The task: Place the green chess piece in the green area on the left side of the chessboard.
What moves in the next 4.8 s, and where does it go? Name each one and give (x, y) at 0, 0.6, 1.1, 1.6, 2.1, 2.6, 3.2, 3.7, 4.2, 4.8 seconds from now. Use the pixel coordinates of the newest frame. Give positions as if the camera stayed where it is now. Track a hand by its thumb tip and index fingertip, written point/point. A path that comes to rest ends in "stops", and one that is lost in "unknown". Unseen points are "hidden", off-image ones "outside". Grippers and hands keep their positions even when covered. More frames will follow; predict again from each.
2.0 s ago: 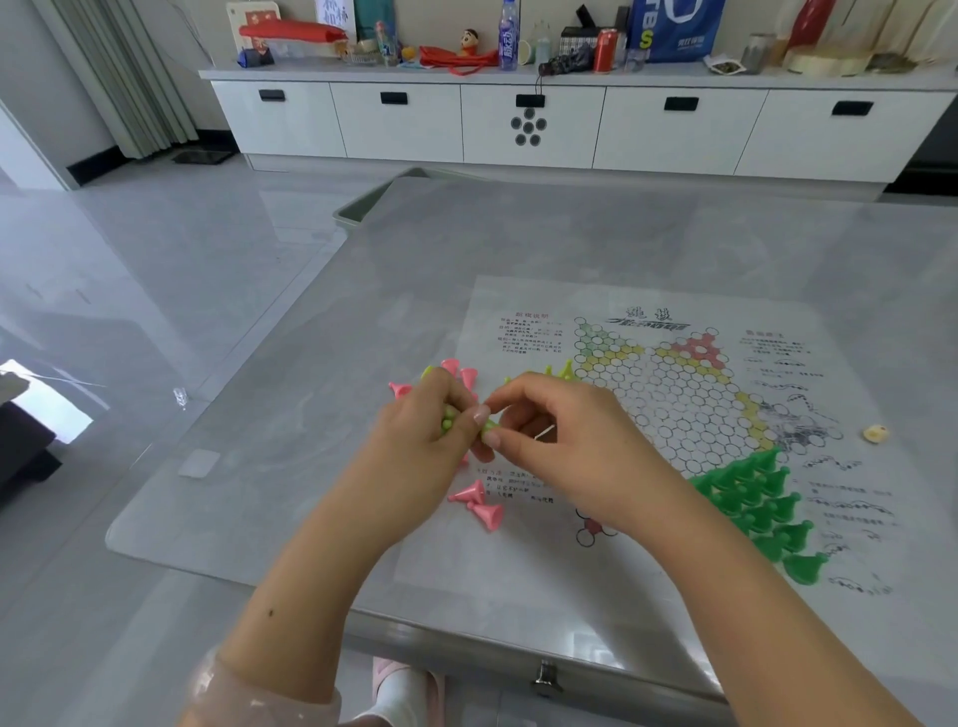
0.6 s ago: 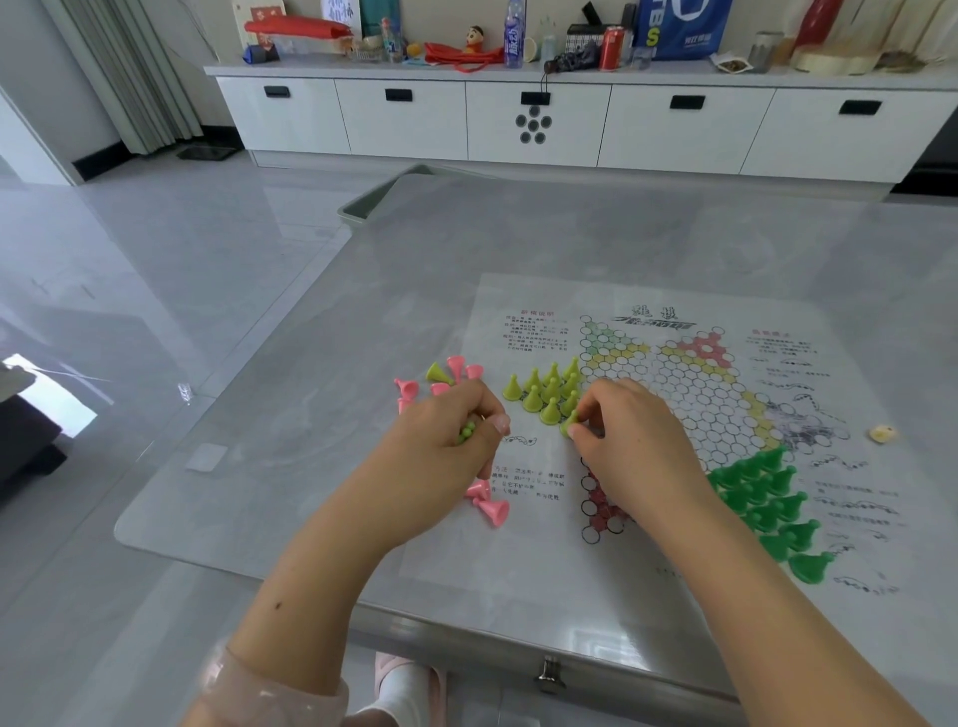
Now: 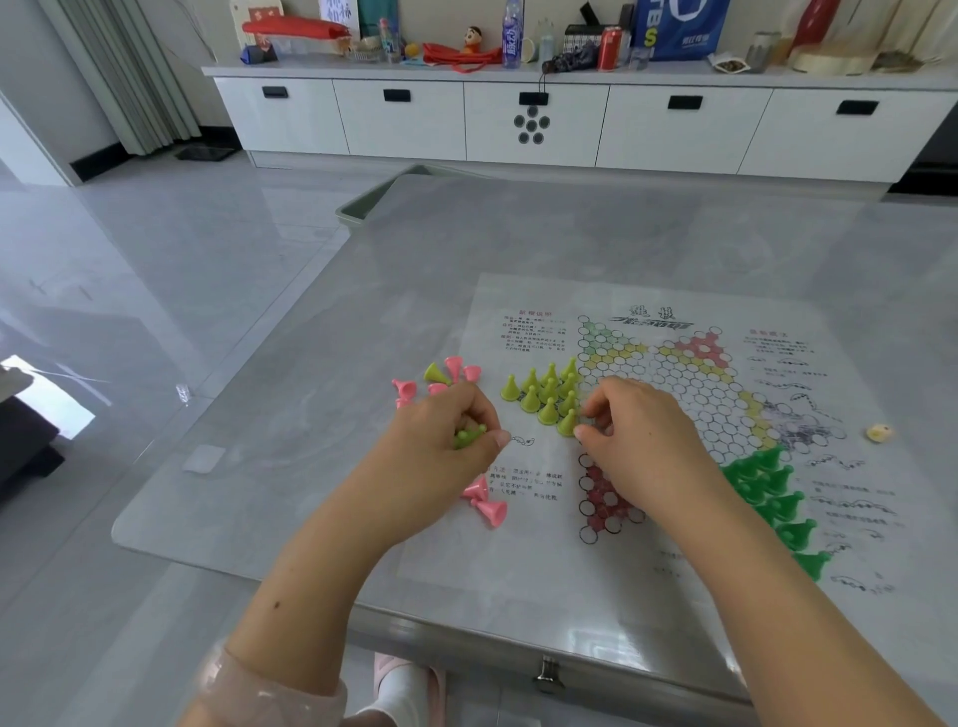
light green cone piece: hidden hidden (509, 417) (549, 381) (623, 340) (597, 359) (585, 364) stops
light green cone piece: (465, 438) (441, 421) (446, 416) (450, 398) (461, 382) (454, 382) (439, 381) (437, 381) (437, 382) (386, 386)
left hand: (508, 426)/(500, 436) (501, 399)/(521, 414) (502, 406)/(513, 412) (494, 375)/(498, 387) (465, 411)/(496, 397) (472, 399)/(486, 384) (447, 411)/(464, 389) (445, 411)/(464, 389) (443, 412)/(463, 387) (384, 374)/(400, 351)
right hand: (575, 415)/(579, 410) (528, 400)/(521, 406) (490, 426)/(492, 405) (549, 389)/(542, 378) (621, 336)/(620, 330) (595, 354)/(595, 354) (584, 360)/(584, 358) (581, 362)/(581, 359) (580, 362)/(581, 359) (598, 330)/(582, 320)

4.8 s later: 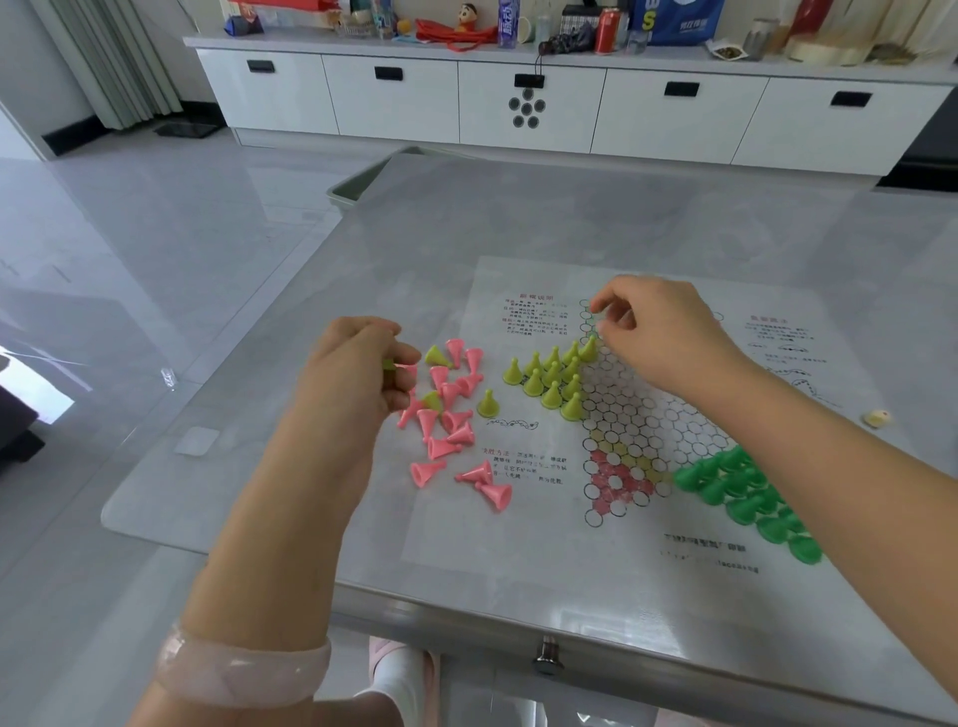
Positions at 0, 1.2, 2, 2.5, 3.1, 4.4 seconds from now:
light green cone piece: (488, 405) (348, 407) (346, 396) (380, 383) hidden (455, 384)
light green cone piece: (436, 357) hidden (426, 355) (427, 270) (520, 364) (591, 366)
light green cone piece: (433, 402) (422, 398) (364, 399) (391, 392) hidden (463, 399)
light green cone piece: (389, 366) (353, 381) (332, 386) (364, 375) (489, 409) (450, 397)
left hand: (387, 354)/(404, 330) (364, 355)/(372, 350) (348, 362)/(365, 347) (381, 349)/(401, 339) (505, 350)/(517, 387) (462, 363)/(491, 352)
right hand: (603, 313)/(587, 303) (418, 394)/(415, 390) (424, 352)/(407, 350) (420, 268)/(417, 257) (506, 369)/(501, 357) (593, 356)/(593, 357)

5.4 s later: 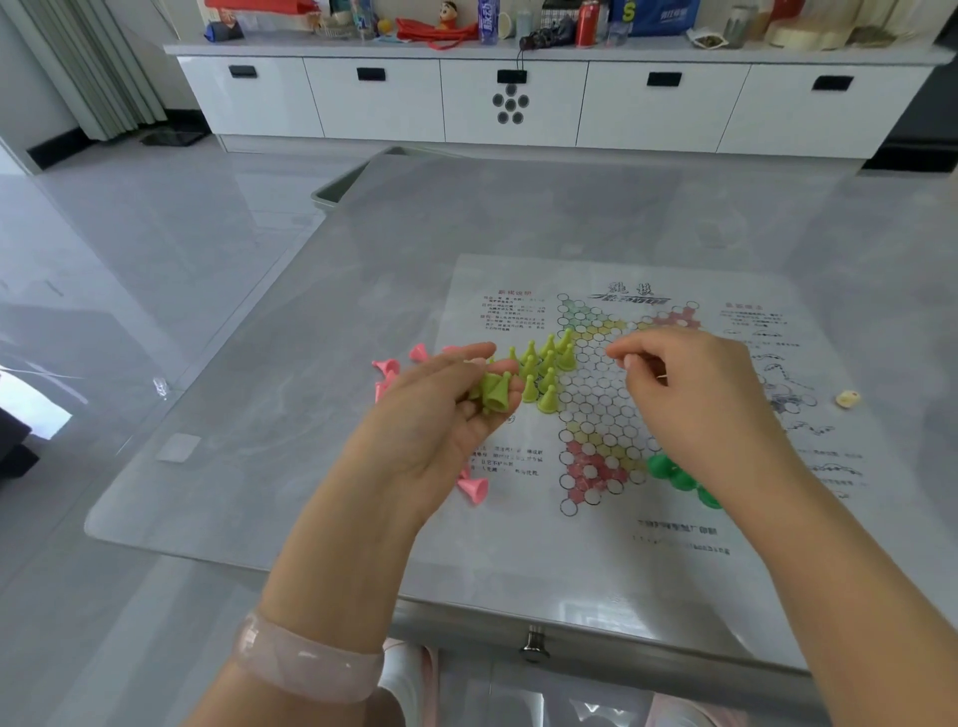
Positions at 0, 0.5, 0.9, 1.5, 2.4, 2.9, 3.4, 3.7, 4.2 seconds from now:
light green cone piece: (491, 388) (483, 392) (477, 391) (481, 392) (466, 388) (466, 389) (466, 390) (472, 391) (487, 391)
light green cone piece: (498, 397) (568, 478) (590, 477) (582, 474) (579, 369) (567, 375) stops
light green cone piece: (477, 393) (468, 398) (460, 394) (463, 393) (449, 389) (449, 391) (449, 392) (455, 391) (469, 394)
left hand: (486, 364)/(504, 351) (483, 369)/(499, 359) (470, 370)/(492, 357) (473, 367)/(495, 356) (454, 364)/(482, 350) (453, 366)/(479, 351) (455, 367)/(481, 352) (461, 370)/(485, 352) (479, 378)/(502, 357)
right hand: (634, 342)/(602, 335) (535, 415)/(529, 404) (548, 483)/(563, 473) (558, 464)/(567, 445) (586, 363)/(577, 359) (577, 363)/(572, 368) (571, 364)/(571, 369) (582, 359)/(583, 362) (605, 379)/(592, 406)

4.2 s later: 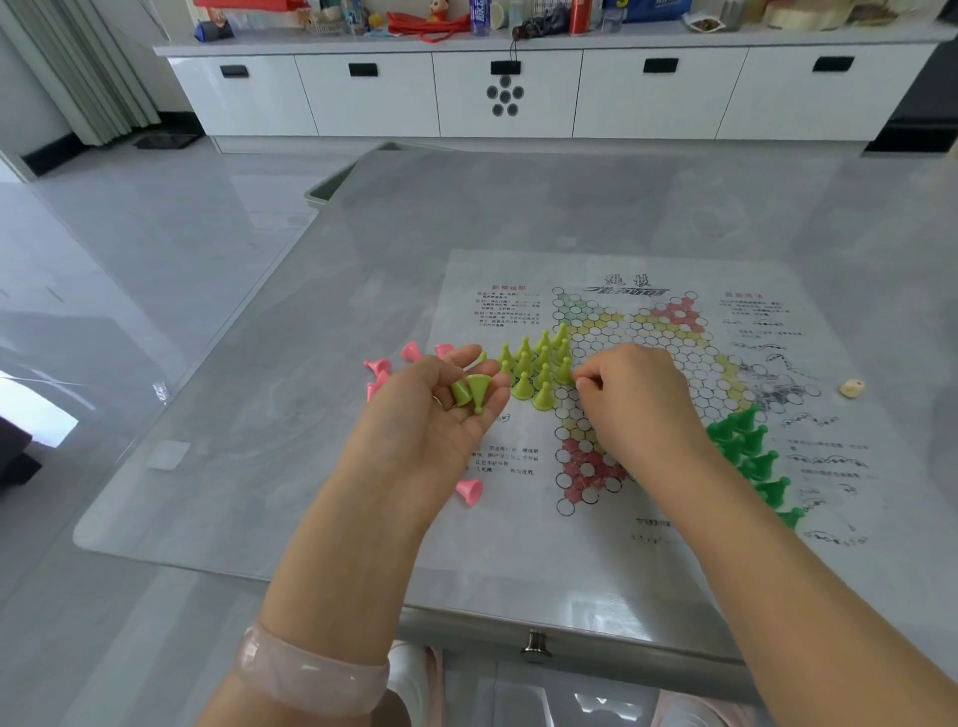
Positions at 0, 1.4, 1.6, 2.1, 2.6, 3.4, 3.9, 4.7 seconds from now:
light green cone piece: (479, 390) (502, 378) (511, 381) (584, 372) (565, 386) stops
light green cone piece: (461, 393) (478, 374) (487, 376) (464, 364) (458, 365) (460, 365) (464, 366) (472, 363)
left hand: (470, 376)/(494, 354) (487, 378)/(518, 353) (499, 381)/(529, 357) (479, 361)/(485, 343) (472, 361)/(481, 341) (471, 362)/(482, 342) (478, 363)/(487, 343) (485, 366)/(491, 349)
right hand: (602, 374)/(589, 402) (526, 381)/(478, 348) (510, 386)/(488, 355) (587, 360)/(582, 362) (564, 379)/(567, 385) (558, 376)/(566, 381) (594, 362)/(583, 380) (573, 382)/(561, 399)

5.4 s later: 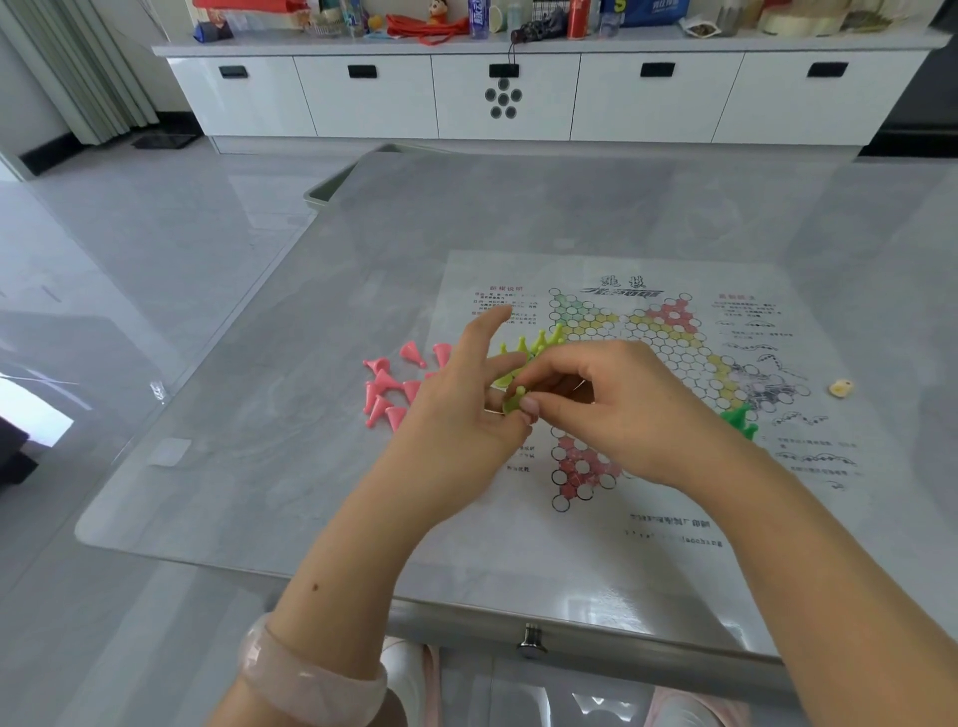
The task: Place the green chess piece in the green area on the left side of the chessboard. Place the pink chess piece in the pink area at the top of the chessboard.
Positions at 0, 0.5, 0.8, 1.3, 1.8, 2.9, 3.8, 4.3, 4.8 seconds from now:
light green cone piece: (513, 400) (566, 400) (557, 408) stops
pink cone piece: (465, 483) (464, 480) (459, 465) (449, 437) (229, 368) (240, 419) hidden hidden hidden
pink cone piece: hidden (449, 461) (441, 447) (426, 422) (251, 358) (238, 410) hidden hidden hidden
bunch of pink cone pieces: (392, 408) (392, 408) (392, 408) (392, 408) (392, 408) (334, 393) (305, 417) (293, 428) (326, 416)
pink cone piece: hidden hidden hidden hidden hidden hidden (353, 416) (345, 425) (374, 428)
left hand: (530, 405)/(526, 299) (480, 466)/(484, 443) (448, 448)/(465, 450) (438, 424)/(458, 433) (238, 365)/(242, 337) (258, 385)/(275, 356) (316, 376)/(343, 344) (321, 384)/(337, 354) (345, 379)/(358, 359)
right hand: (517, 399)/(501, 400) (570, 386)/(567, 389) (558, 388)/(554, 388) (569, 386)/(565, 389) (355, 490)/(353, 361) (322, 369)/(348, 380) (334, 319)/(324, 337) (320, 439)/(330, 423) (371, 430)/(363, 424)

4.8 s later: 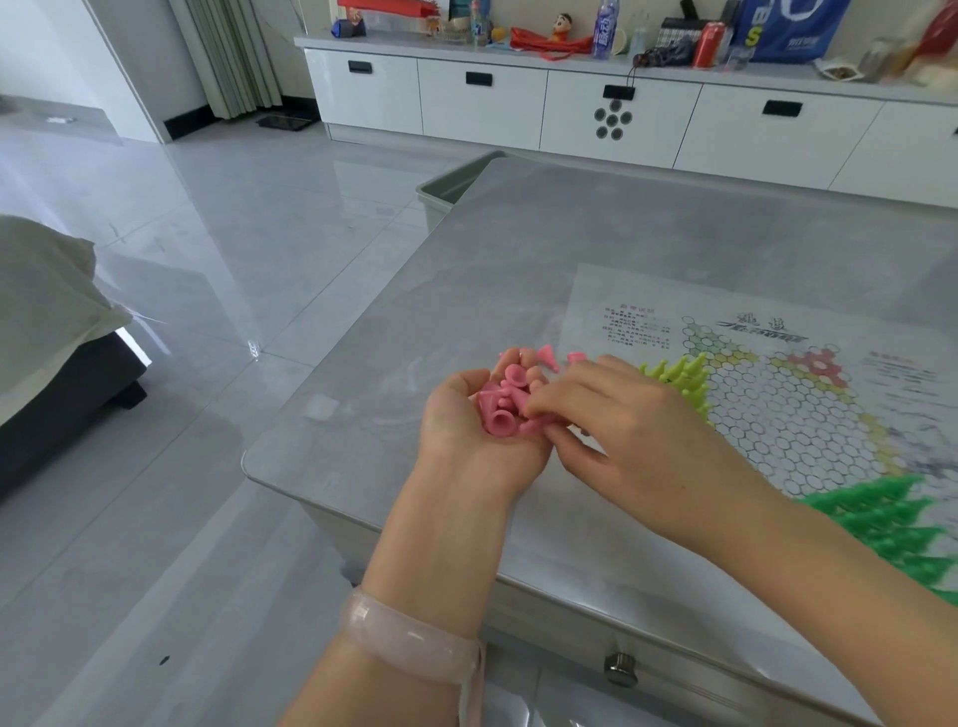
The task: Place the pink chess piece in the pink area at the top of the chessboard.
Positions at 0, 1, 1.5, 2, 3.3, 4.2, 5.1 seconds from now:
bunch of pink cone pieces: (509, 405) (675, 396) (716, 395) (723, 396) (758, 419) (743, 417) (770, 418)
pink cone piece: (536, 424) (899, 338) (842, 340) (836, 344) hidden (842, 343) hidden
pink cone piece: (515, 375) (700, 374) (736, 374) (741, 376) (838, 367) (843, 362) hidden
left hand: (504, 371)/(529, 356) (678, 349)/(714, 340) (711, 348)/(747, 335) (714, 352)/(755, 341) (775, 371)/(825, 381) (756, 370)/(795, 372) (763, 366)/(844, 374)
right hand: (543, 426)/(531, 418) (889, 340)/(889, 331) (844, 338)/(835, 337) (835, 342)/(829, 343) (823, 362)/(817, 362) (841, 350)/(841, 351) (798, 369)/(787, 372)

